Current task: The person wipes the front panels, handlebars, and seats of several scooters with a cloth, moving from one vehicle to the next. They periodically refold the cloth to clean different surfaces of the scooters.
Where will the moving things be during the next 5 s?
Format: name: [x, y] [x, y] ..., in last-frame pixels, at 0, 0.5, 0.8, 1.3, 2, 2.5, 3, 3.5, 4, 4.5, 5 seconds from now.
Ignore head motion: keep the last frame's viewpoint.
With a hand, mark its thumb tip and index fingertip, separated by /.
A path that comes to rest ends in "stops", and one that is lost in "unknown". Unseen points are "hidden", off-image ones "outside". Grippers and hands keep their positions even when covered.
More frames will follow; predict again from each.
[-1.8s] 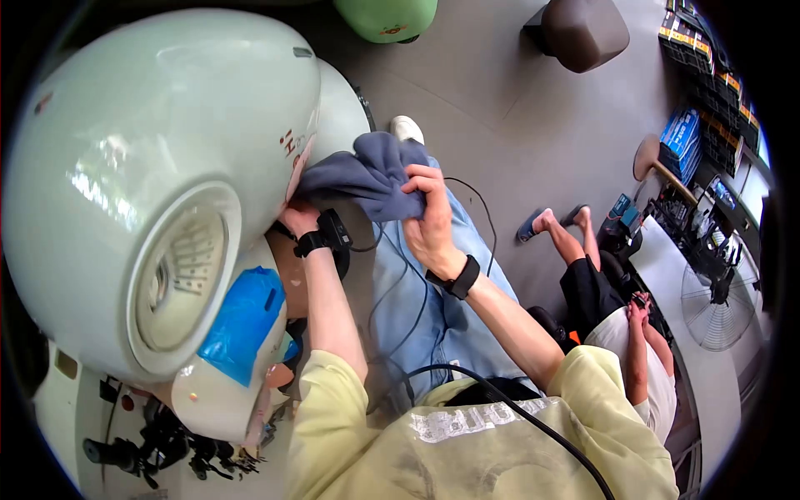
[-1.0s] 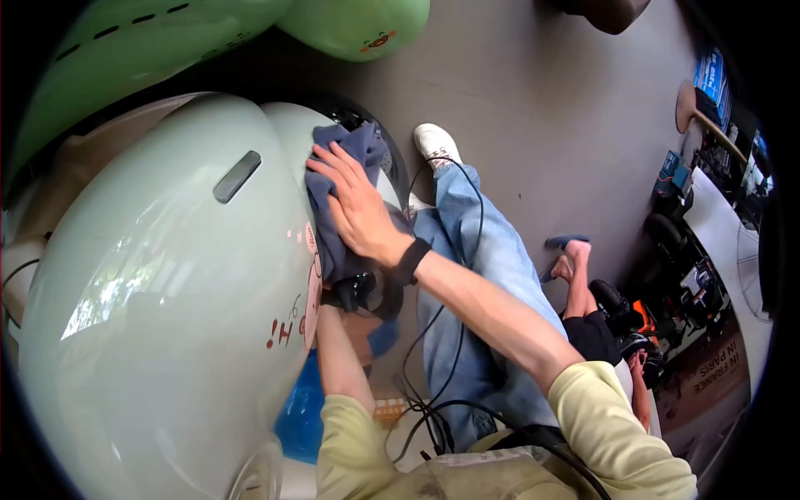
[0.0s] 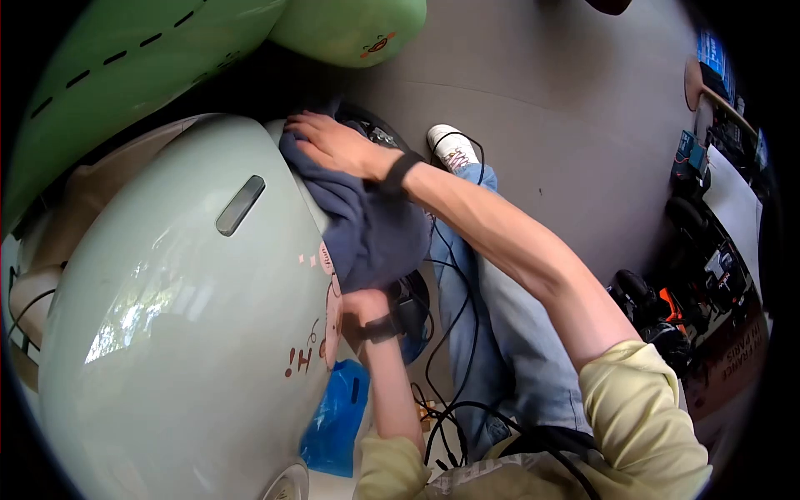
dark blue-gray cloth: [365, 219] [348, 236] [363, 225] [388, 252] [389, 264] [386, 274] [387, 262] [394, 265] [438, 408] outside outside
left hand: [325, 266]/[325, 251] [324, 269]/[323, 256] [328, 265]/[328, 251] [327, 262]/[328, 248] [351, 257]/[349, 246] [334, 262]/[329, 250] [364, 264]/[354, 250] [375, 295]/[379, 280] [376, 425]/[372, 413] outside outside
right hand: [295, 146]/[286, 129] [257, 163]/[247, 152] [306, 146]/[304, 127] [397, 245]/[396, 204] [416, 240]/[411, 241] [410, 250]/[387, 250] [410, 260]/[395, 255] [432, 264]/[415, 247] [526, 385]/[544, 358] [487, 429]/[464, 434] outside

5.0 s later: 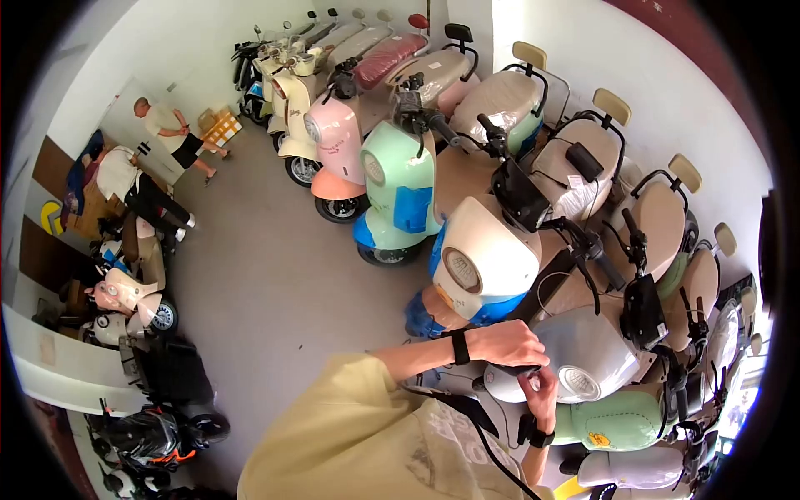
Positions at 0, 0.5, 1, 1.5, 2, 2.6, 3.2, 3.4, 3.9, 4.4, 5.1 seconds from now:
dark blue-gray cloth: [521, 371] [486, 368] [460, 362] [445, 339] [448, 324] [473, 280] [469, 265] [473, 266] [470, 266] [484, 252] [477, 243]
left hand: [530, 362]/[536, 359] [480, 344]/[495, 344] [442, 309]/[449, 306] [414, 273]/[413, 268] [409, 241]/[408, 238] [460, 196]/[460, 192] [499, 225]/[491, 214] [502, 232]/[495, 226] [497, 230]/[506, 222] [507, 250]/[519, 240] [511, 244]/[520, 230]
right hand: [519, 381]/[527, 369] [494, 388]/[501, 379] [486, 418]/[491, 413] [482, 413]/[487, 409] [481, 410]/[487, 408] [491, 409]/[494, 411] [486, 397]/[488, 396] [487, 393]/[490, 393] [490, 392]/[491, 389] [485, 325]/[495, 317] [477, 292]/[480, 297]

